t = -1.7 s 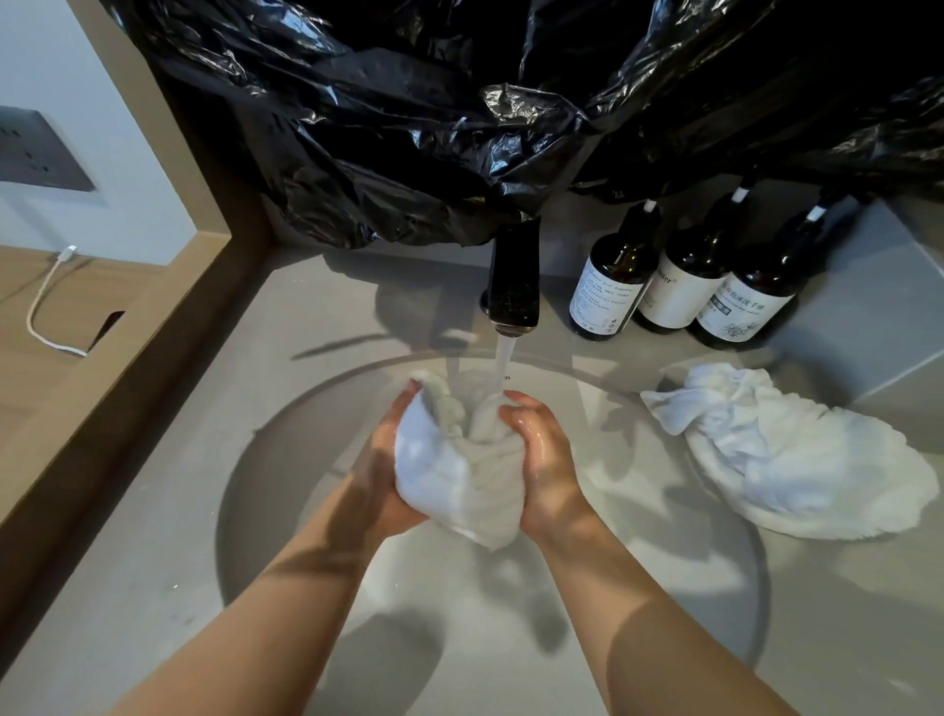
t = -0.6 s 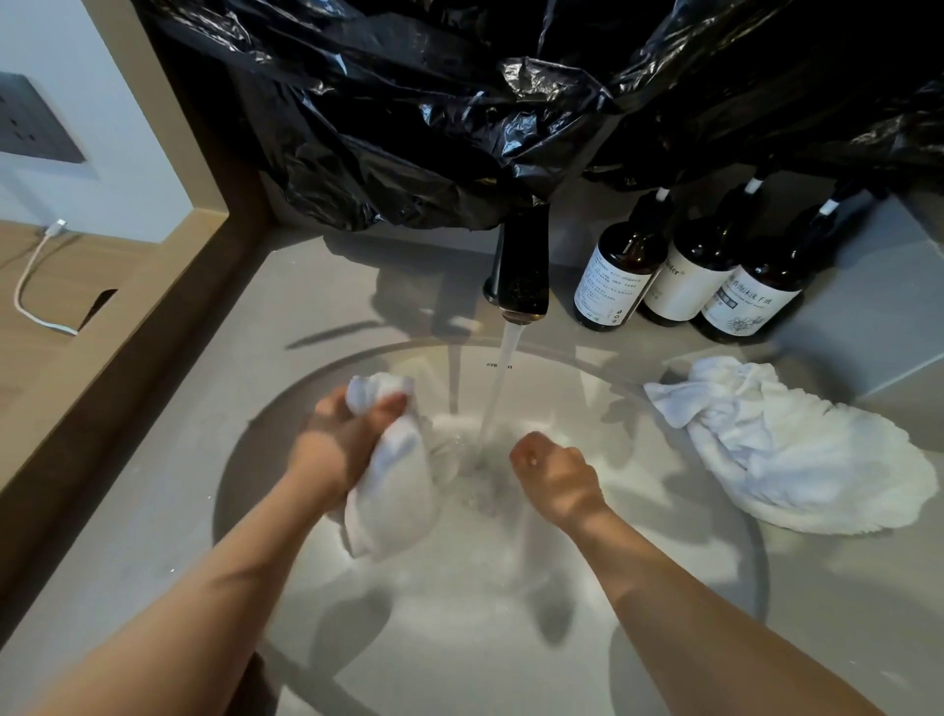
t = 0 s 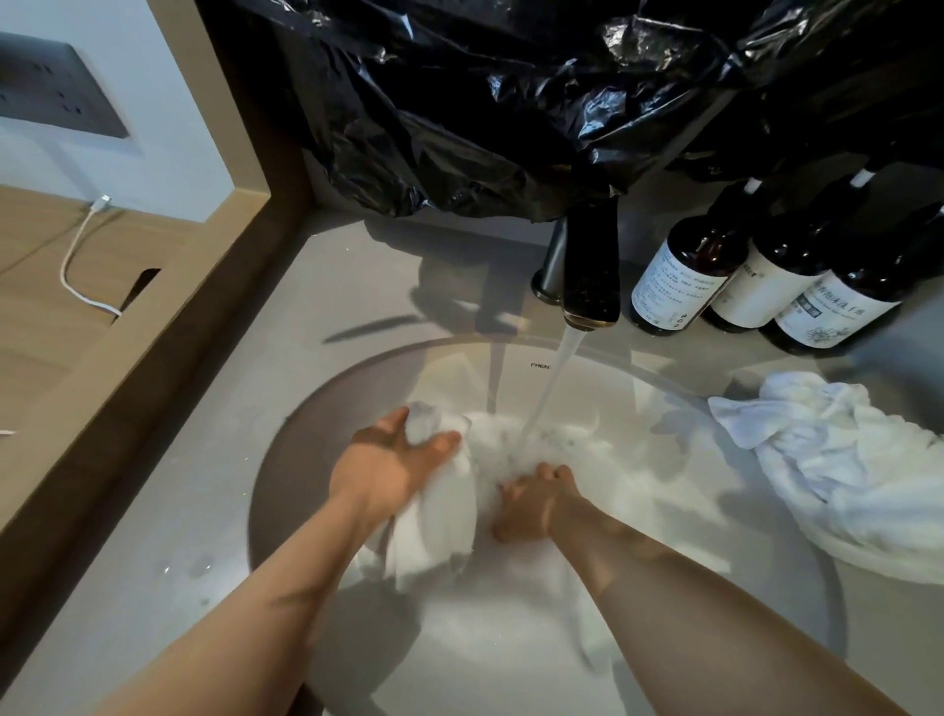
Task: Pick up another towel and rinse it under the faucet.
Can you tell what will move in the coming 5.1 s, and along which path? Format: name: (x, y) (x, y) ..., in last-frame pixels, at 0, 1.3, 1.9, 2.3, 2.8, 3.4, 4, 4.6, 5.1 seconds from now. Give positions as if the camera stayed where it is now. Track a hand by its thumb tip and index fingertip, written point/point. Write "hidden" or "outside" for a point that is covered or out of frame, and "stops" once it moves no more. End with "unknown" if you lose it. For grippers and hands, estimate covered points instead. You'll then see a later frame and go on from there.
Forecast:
white towel: (432, 499) (535, 465) (552, 423) (573, 437) (531, 440) (525, 458) (535, 458) (539, 455) (536, 463)
left hand: (461, 429)/(421, 413) (522, 343)/(525, 373) (501, 325)/(511, 346) (502, 341)/(520, 398) (528, 362)/(543, 341) (521, 377)/(531, 380) (517, 394)/(491, 372) (488, 380)/(488, 382) (496, 385)/(520, 399)
right hand: (495, 521)/(499, 484) (565, 348)/(547, 376) (619, 316)/(617, 335) (612, 340)/(620, 350) (564, 397)/(530, 436) (563, 389)/(559, 412) (583, 359)/(569, 379) (579, 354)/(590, 358) (534, 411)/(548, 367)

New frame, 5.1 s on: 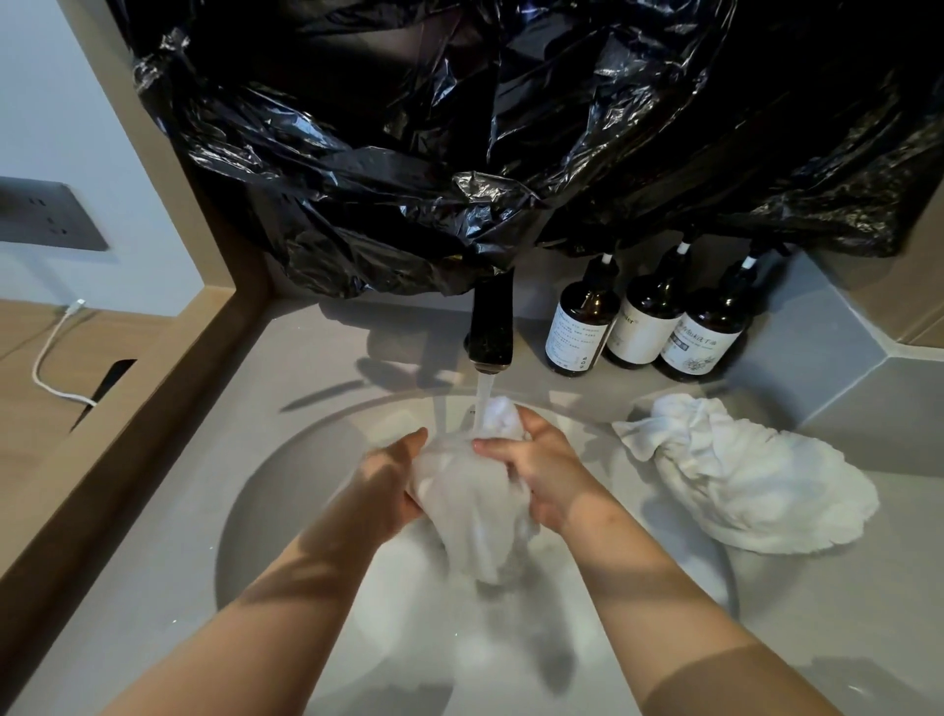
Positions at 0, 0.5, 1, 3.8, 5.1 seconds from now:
white towel: (475, 495) (480, 479) (469, 485) (523, 467) (450, 478)
left hand: (436, 430)/(459, 441) (465, 394)/(489, 413) (450, 416)/(463, 432) (433, 473)/(465, 467) (435, 391)/(467, 429)
right hand: (466, 447)/(477, 410) (524, 393)/(492, 437) (498, 406)/(496, 407) (593, 426)/(554, 400) (449, 437)/(459, 445)

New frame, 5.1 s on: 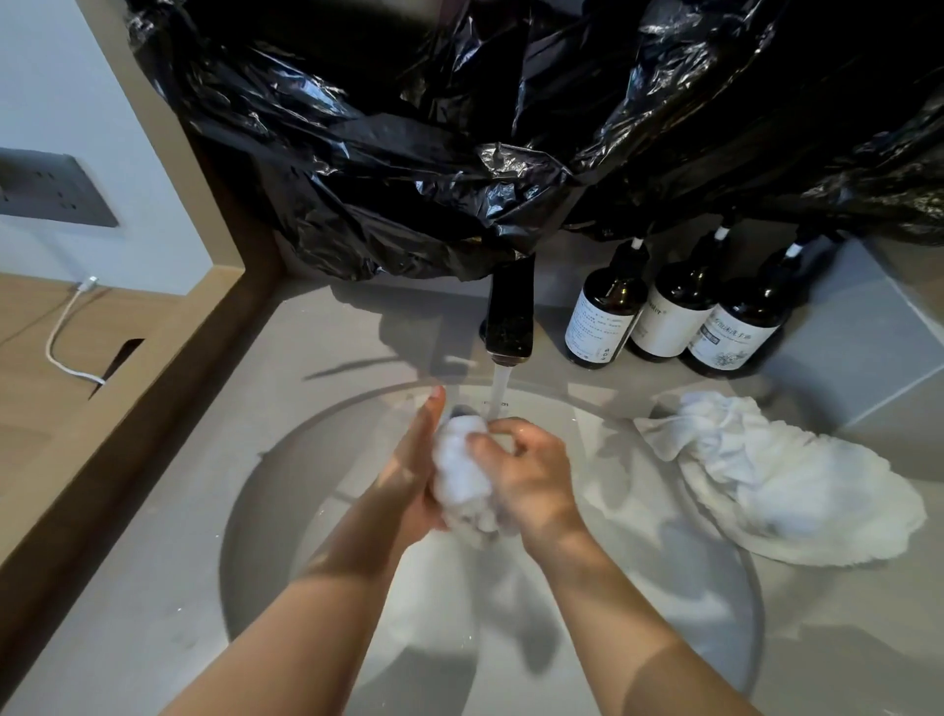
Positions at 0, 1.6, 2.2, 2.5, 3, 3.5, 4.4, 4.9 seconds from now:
white towel: (463, 472) (462, 471) (503, 430) (468, 470) (379, 468) (334, 485) (449, 491) (493, 460)
left hand: (449, 381)/(482, 422) (395, 410)/(440, 424) (533, 476)/(489, 364) (483, 404)/(488, 419) (378, 370)/(386, 398) (359, 368)/(363, 410) (452, 382)/(465, 416) (477, 366)/(501, 395)
right hand: (463, 430)/(473, 439) (513, 412)/(535, 410) (550, 361)/(510, 370) (556, 365)/(523, 382) (489, 431)/(477, 430) (501, 427)/(479, 434) (474, 390)/(450, 413) (535, 375)/(507, 372)

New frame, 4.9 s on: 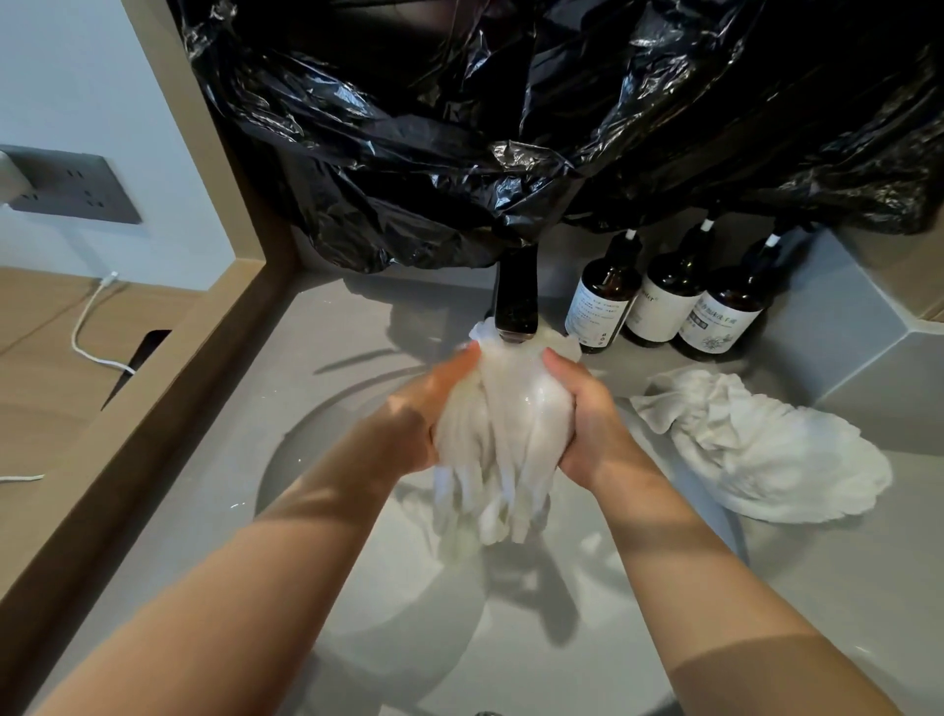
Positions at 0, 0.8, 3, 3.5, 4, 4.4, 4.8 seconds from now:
white towel: (501, 431) (487, 438) (535, 408) (556, 426) (490, 466) (489, 462) (490, 470)
left hand: (487, 345)/(508, 374) (484, 338)/(487, 367) (522, 443)/(521, 438) (466, 408)/(501, 416) (486, 376)/(498, 401) (479, 387)/(503, 402) (479, 390)/(492, 399)
right hand: (539, 353)/(513, 352) (530, 419)/(518, 379) (573, 339)/(531, 333) (630, 338)/(606, 351) (523, 391)/(508, 394) (482, 397)/(509, 375) (504, 379)/(507, 406)

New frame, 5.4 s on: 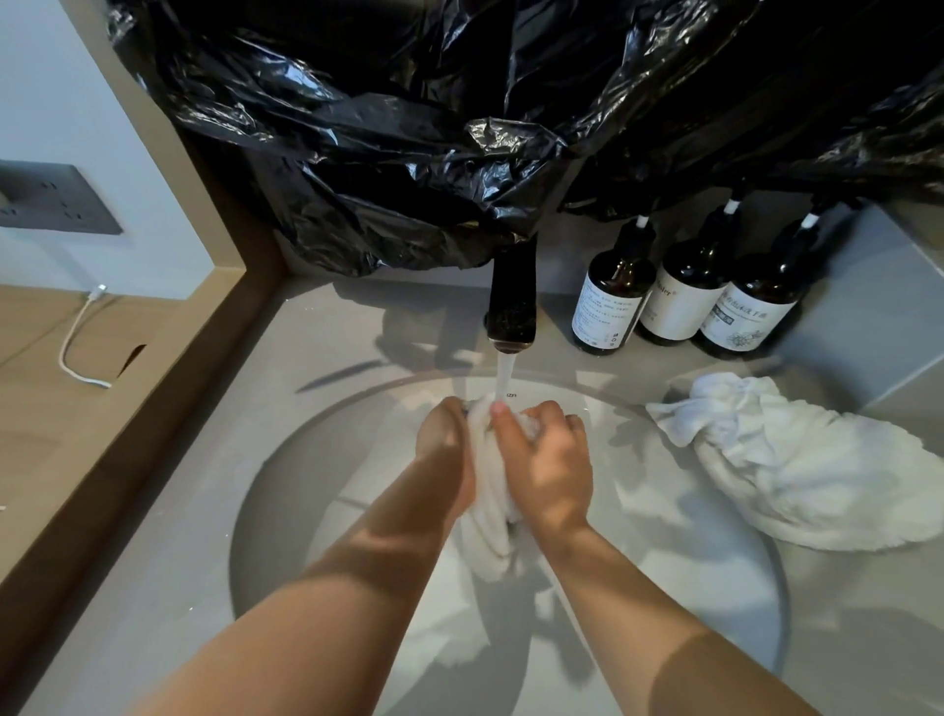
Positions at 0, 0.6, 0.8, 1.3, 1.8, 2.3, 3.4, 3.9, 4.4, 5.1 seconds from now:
white towel: (488, 484) (472, 482) (486, 466) (496, 470) (476, 409) (462, 503) (504, 526) (438, 512) (469, 566) (506, 498)
left hand: (470, 405)/(493, 411) (395, 399)/(409, 415) (425, 401)/(426, 402) (487, 478)/(505, 470) (567, 533)/(536, 442) (467, 526)/(521, 486) (505, 511)/(507, 456) (457, 539)/(476, 523) (495, 589)/(514, 583) (498, 497)/(505, 444)
right hand: (496, 399)/(515, 421) (473, 439)/(485, 391) (501, 410)/(508, 383) (480, 419)/(506, 378) (458, 327)/(491, 302) (545, 468)/(562, 341) (507, 570)/(493, 555) (556, 477)/(482, 402) (532, 446)/(504, 436) (522, 526)/(527, 505)

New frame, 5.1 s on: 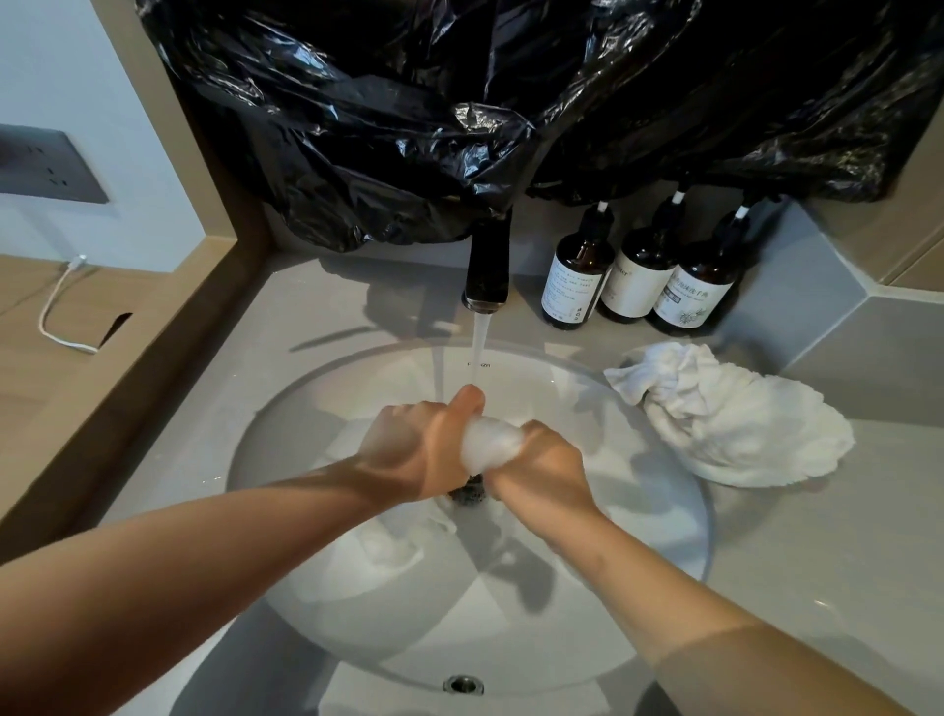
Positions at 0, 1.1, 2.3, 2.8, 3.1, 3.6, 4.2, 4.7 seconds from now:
white towel: (479, 446) (441, 459) (474, 449) (477, 446) (433, 484) (439, 473) (506, 466) (521, 493)
left hand: (472, 445)/(479, 399) (448, 497)/(478, 490) (471, 426)/(483, 375) (484, 474)/(472, 443) (471, 484)/(493, 484) (422, 512)/(452, 504) (458, 411)/(449, 371) (472, 483)/(466, 404)
right hand: (493, 470)/(497, 453) (538, 428)/(534, 385) (451, 496)/(466, 465) (505, 480)/(504, 400) (490, 464)/(466, 394) (531, 404)/(510, 379) (480, 477)/(488, 452) (492, 503)/(489, 491)

